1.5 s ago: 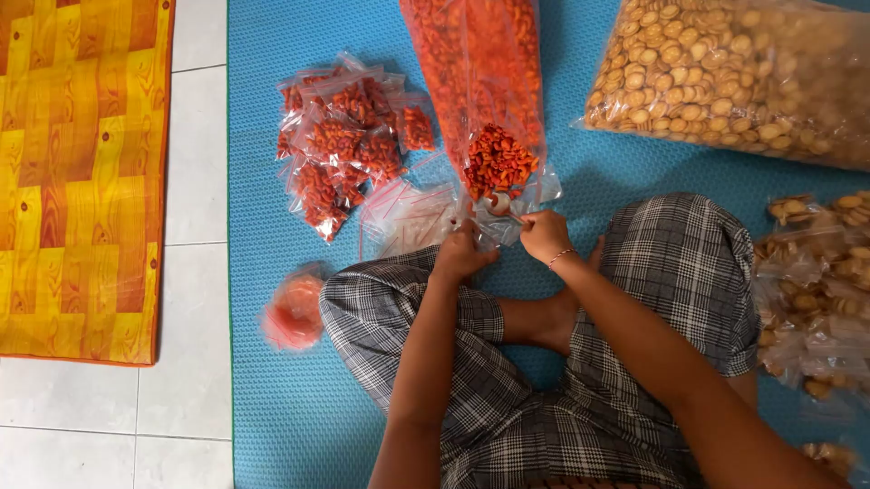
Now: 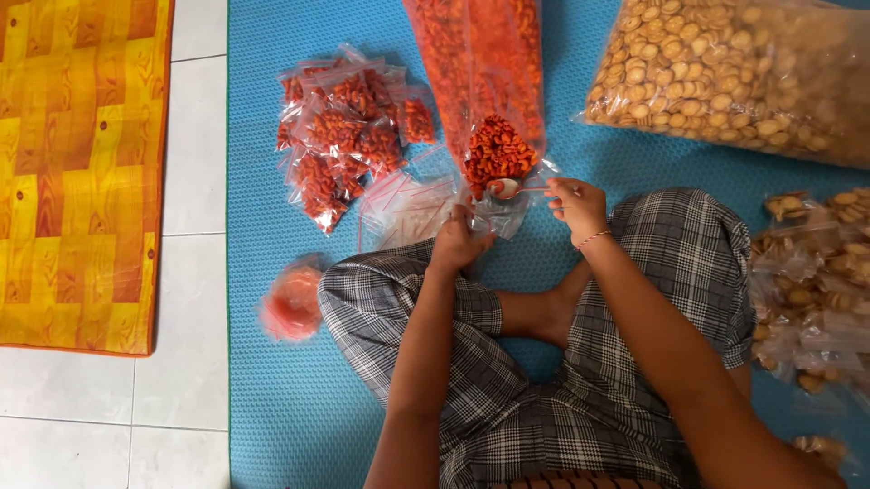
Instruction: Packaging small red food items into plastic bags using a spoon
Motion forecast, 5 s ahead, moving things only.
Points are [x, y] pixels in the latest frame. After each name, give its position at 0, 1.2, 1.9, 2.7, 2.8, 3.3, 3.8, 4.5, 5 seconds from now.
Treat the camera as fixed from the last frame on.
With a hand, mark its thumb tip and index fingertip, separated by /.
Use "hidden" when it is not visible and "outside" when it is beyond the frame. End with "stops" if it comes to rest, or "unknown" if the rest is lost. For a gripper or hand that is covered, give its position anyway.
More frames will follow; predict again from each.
metal spoon: [527, 189] [516, 198] [539, 186] [512, 198] [515, 199] [516, 201] [513, 200] [539, 179] [540, 179]
left hand: [494, 238]/[470, 219] [500, 246]/[474, 229] [495, 241]/[473, 222] [500, 251]/[476, 235] [502, 249]/[477, 235] [500, 248]/[478, 208] [502, 232]/[473, 213] [493, 250]/[480, 220] [499, 247]/[482, 218]
right hand: [552, 183]/[551, 182] [549, 189]/[537, 188] [565, 172]/[560, 176] [544, 194]/[533, 191] [545, 193]/[535, 191] [547, 196]/[536, 194] [536, 188]/[531, 190] [557, 178]/[554, 178] [569, 178]/[559, 177]

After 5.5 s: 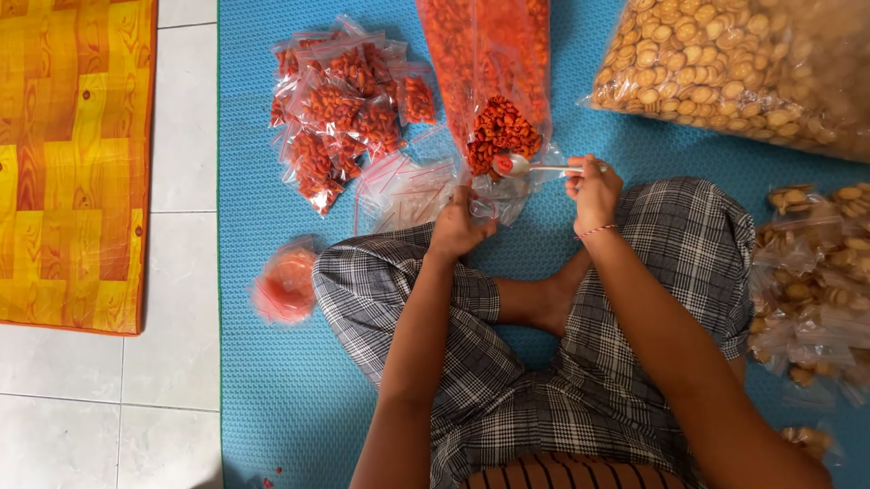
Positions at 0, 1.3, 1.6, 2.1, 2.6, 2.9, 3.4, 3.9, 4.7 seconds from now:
metal spoon: [540, 167] [532, 183] [514, 184] [520, 188] [531, 180] [537, 176] [535, 174] [533, 182] [538, 168]
right hand: [590, 157]/[571, 161] [564, 173]/[550, 173] [547, 178]/[534, 178] [551, 167]/[538, 176] [560, 174]/[547, 174] [571, 173]/[558, 173] [575, 174]/[559, 172] [574, 160]/[557, 168] [565, 166]/[558, 165]

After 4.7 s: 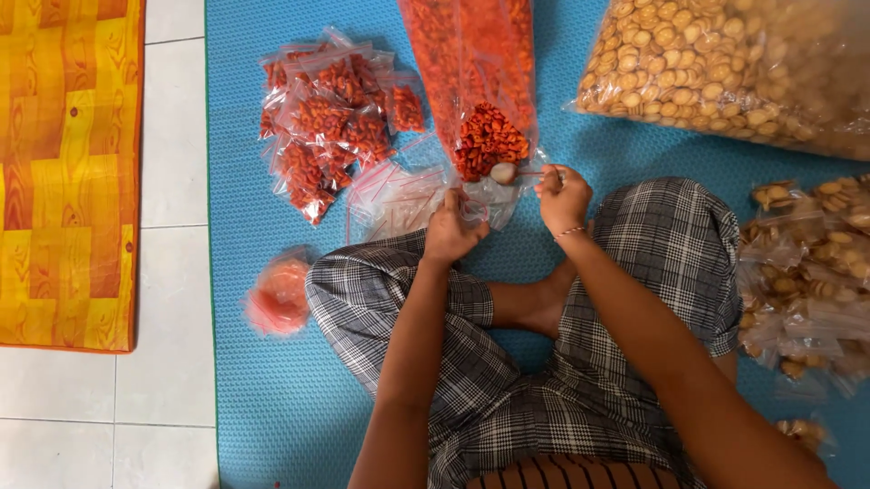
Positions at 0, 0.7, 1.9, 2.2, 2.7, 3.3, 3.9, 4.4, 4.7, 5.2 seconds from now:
metal spoon: [525, 173] [523, 175] [515, 181] [507, 187] [511, 193] [505, 190] [524, 179] [510, 187] [519, 184] [524, 175]
right hand: [551, 170]/[545, 169] [566, 168]/[550, 168] [547, 181]/[535, 178] [540, 186]/[527, 183] [544, 174]/[529, 184] [539, 184]/[526, 185] [561, 176]/[548, 176] [546, 182]/[532, 183] [563, 170]/[545, 175] [556, 166]/[546, 171]

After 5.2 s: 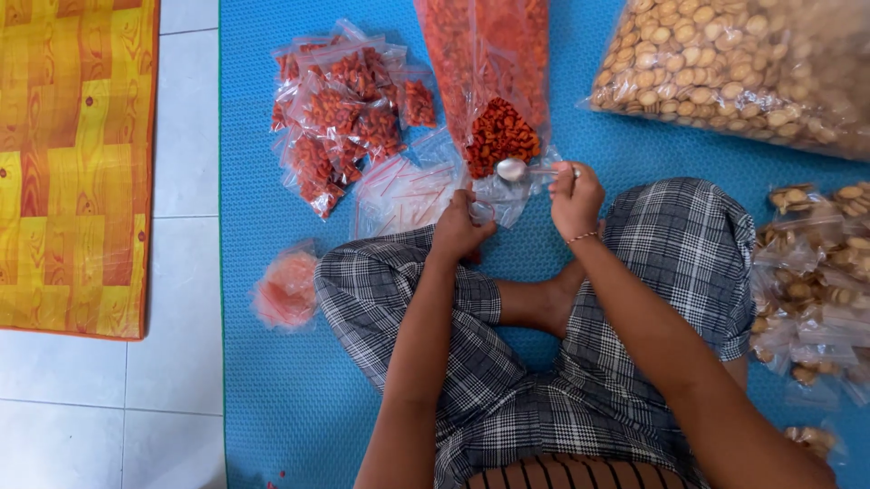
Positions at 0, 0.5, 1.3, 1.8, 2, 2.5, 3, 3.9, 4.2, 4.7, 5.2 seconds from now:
metal spoon: [534, 171] [520, 176] [527, 169] [530, 170] [522, 187] [521, 175] [526, 178] [510, 188] [525, 175] [516, 173] [518, 187]
right hand: [567, 162]/[557, 168] [553, 176]/[539, 173] [562, 172]/[550, 166] [574, 161]/[555, 163] [558, 167]/[542, 176] [552, 172]/[540, 172] [567, 167]/[549, 170] [549, 182]/[533, 183] [560, 182]/[546, 176] [550, 178]/[537, 173] [549, 173]/[534, 179]

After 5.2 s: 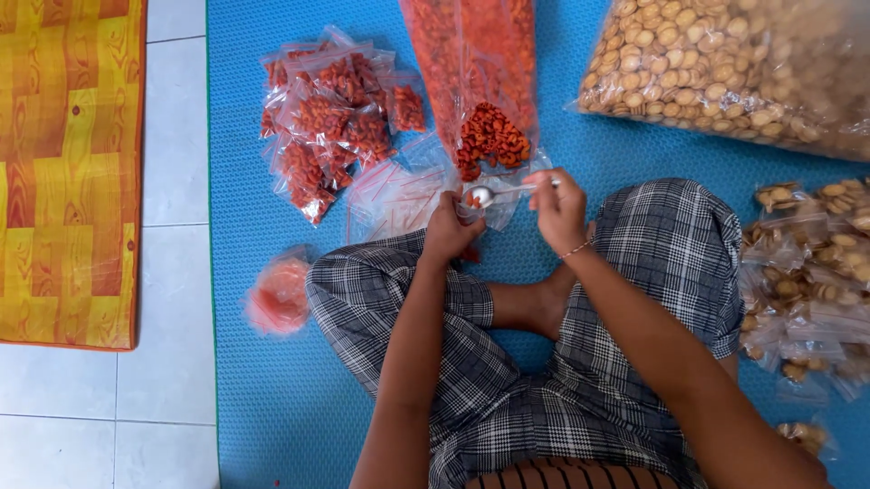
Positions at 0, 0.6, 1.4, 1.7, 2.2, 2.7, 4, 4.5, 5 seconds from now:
metal spoon: [511, 189] [507, 189] hidden hidden hidden [540, 204] [527, 186] [513, 191] [527, 187]
left hand: [484, 221]/[461, 203] [488, 225]/[465, 205] [492, 228]/[470, 209] [497, 226]/[467, 187] [495, 228]/[471, 207] [495, 230]/[473, 210] [498, 232]/[480, 202] [490, 222]/[470, 200] [485, 228]/[470, 203]
right hand: [542, 174]/[527, 181] [517, 211]/[514, 198] [492, 158]/[500, 117] [509, 167]/[505, 135] [495, 160]/[482, 122] [551, 221]/[545, 208] [554, 183]/[550, 180] [533, 187]/[529, 185] [552, 185]/[547, 181]

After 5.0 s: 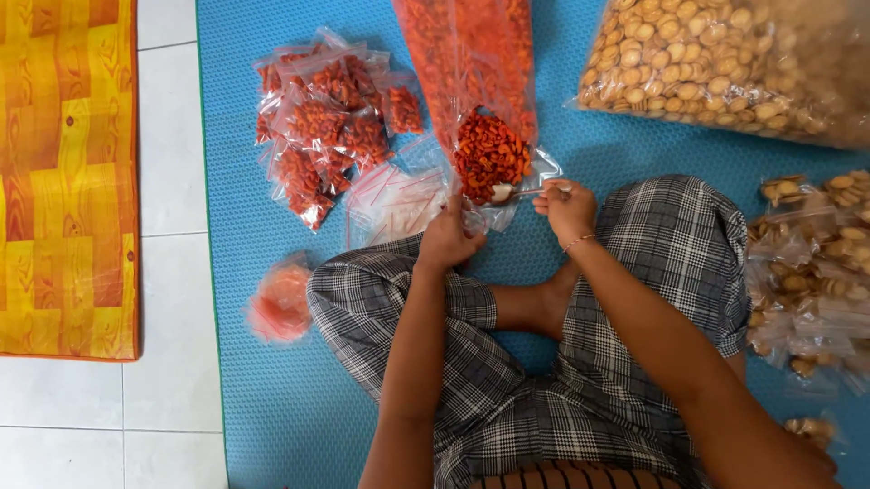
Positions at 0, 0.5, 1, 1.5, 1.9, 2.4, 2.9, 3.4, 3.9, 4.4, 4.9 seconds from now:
metal spoon: [525, 192] [529, 186] [533, 178] [507, 207] [539, 198] [522, 204] [527, 199] [522, 197] [526, 191] [497, 212] [518, 194]
left hand: [484, 236]/[468, 211] [482, 234]/[466, 209] [484, 234]/[467, 211] [486, 230]/[467, 209] [471, 232]/[456, 206] [471, 233]/[458, 206] [474, 234]/[456, 201] [475, 235]/[457, 201] [477, 235]/[460, 205] [484, 231]/[469, 206] [464, 242]/[455, 216]
right hand: [551, 189]/[546, 185] [557, 180]/[554, 178] [562, 176]/[557, 172] [529, 198]/[524, 198] [564, 179]/[562, 183] [556, 190]/[549, 191] [563, 188]/[553, 188] [552, 187]/[546, 186] [558, 182]/[551, 182] [513, 207]/[507, 204] [540, 187]/[536, 186]

